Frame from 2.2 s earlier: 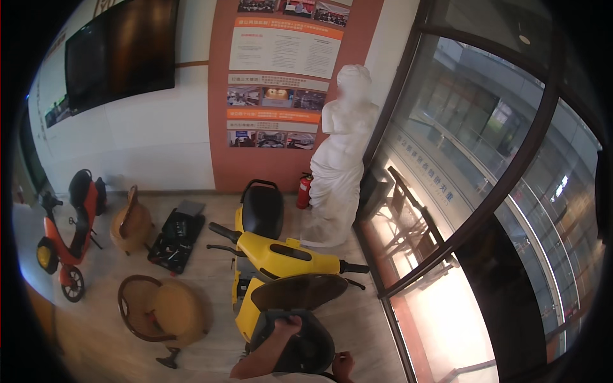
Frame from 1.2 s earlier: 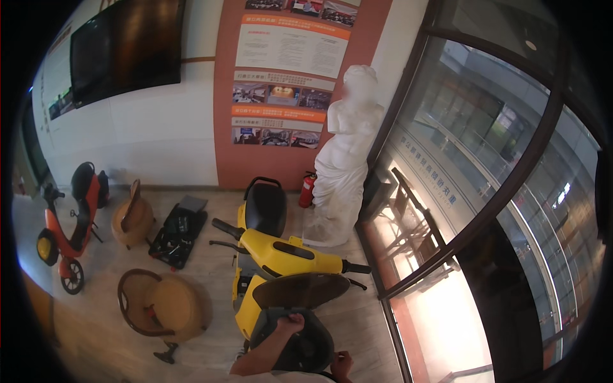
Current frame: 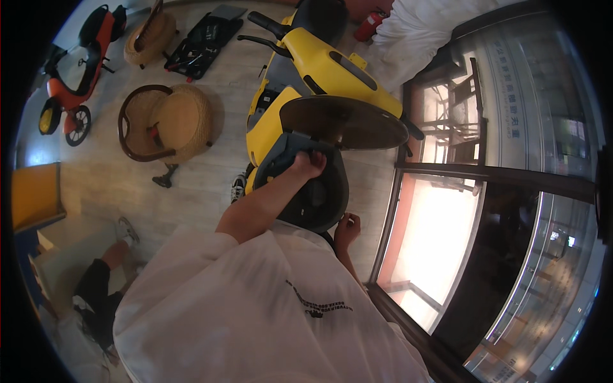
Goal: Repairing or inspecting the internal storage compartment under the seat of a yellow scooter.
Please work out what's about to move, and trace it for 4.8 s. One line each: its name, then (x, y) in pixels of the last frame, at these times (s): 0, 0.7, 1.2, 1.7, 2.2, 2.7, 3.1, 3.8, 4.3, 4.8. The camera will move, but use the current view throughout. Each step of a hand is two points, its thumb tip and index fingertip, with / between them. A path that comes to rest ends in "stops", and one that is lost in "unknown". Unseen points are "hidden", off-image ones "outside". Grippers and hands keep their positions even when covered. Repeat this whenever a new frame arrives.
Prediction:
small metal hex key: (347, 216) (349, 216) (344, 217) (307, 179) hidden hidden hidden hidden hidden hidden
left hand: (310, 150)/(312, 149) (307, 152)/(311, 151) (308, 176)/(306, 179) (303, 173)/(308, 176) (291, 170)/(291, 173) stops
right hand: (347, 214)/(347, 216) (347, 213)/(347, 215) (351, 212)/(351, 214) (313, 179)/(310, 179) (294, 182)/(291, 180) (294, 184)/(291, 183) (292, 187)/(290, 184) (291, 191)/(291, 188) (290, 190)/(289, 183) (287, 191)/(288, 183)

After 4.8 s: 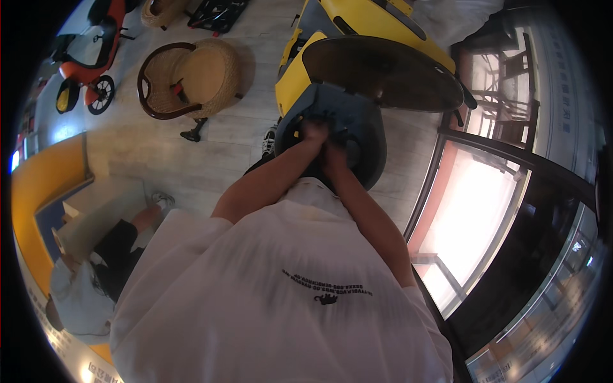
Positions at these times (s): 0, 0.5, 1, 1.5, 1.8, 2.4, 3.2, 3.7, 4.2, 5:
right hand: (319, 149)/(321, 140) (322, 135)/(315, 134) (322, 143)/(322, 144) (321, 148)/(321, 143) (326, 141)/(326, 134) (330, 139)/(330, 132) (328, 142)/(331, 140) (321, 150)/(321, 142) (326, 141)/(328, 137) (320, 142)/(324, 140)

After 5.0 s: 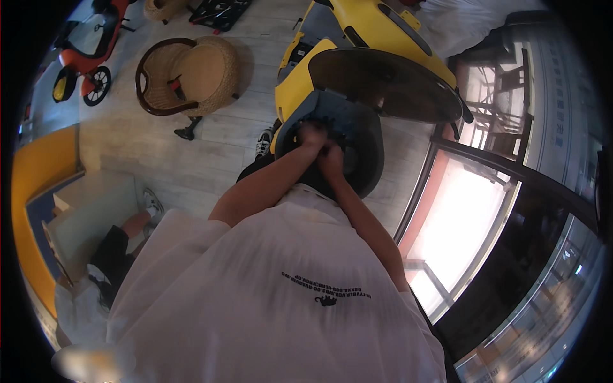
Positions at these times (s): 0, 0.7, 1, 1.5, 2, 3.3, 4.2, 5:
left hand: (322, 128)/(321, 127) (328, 128)/(323, 129) (327, 128)/(326, 129) (335, 131)/(331, 133) (333, 131)/(327, 131) (334, 125)/(329, 126) (328, 129)/(324, 128) (336, 131)/(332, 129)
right hand: (318, 147)/(321, 145) (323, 149)/(325, 146) (324, 147)/(327, 142) (325, 147)/(326, 141) (321, 153)/(325, 147) (327, 144)/(332, 139) (323, 144)/(329, 141) (327, 148)/(328, 144)

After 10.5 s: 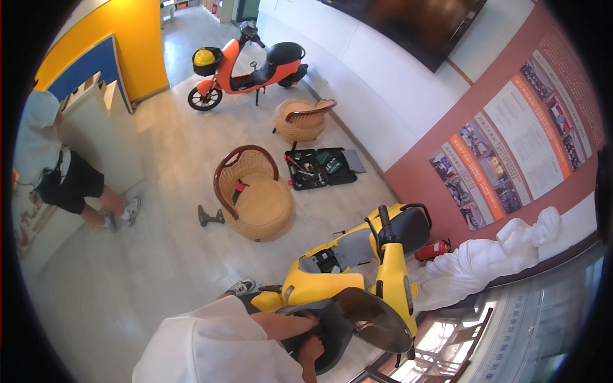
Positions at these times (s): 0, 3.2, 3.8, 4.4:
right hand: (308, 337)/(308, 340) (312, 353)/(315, 352) stops

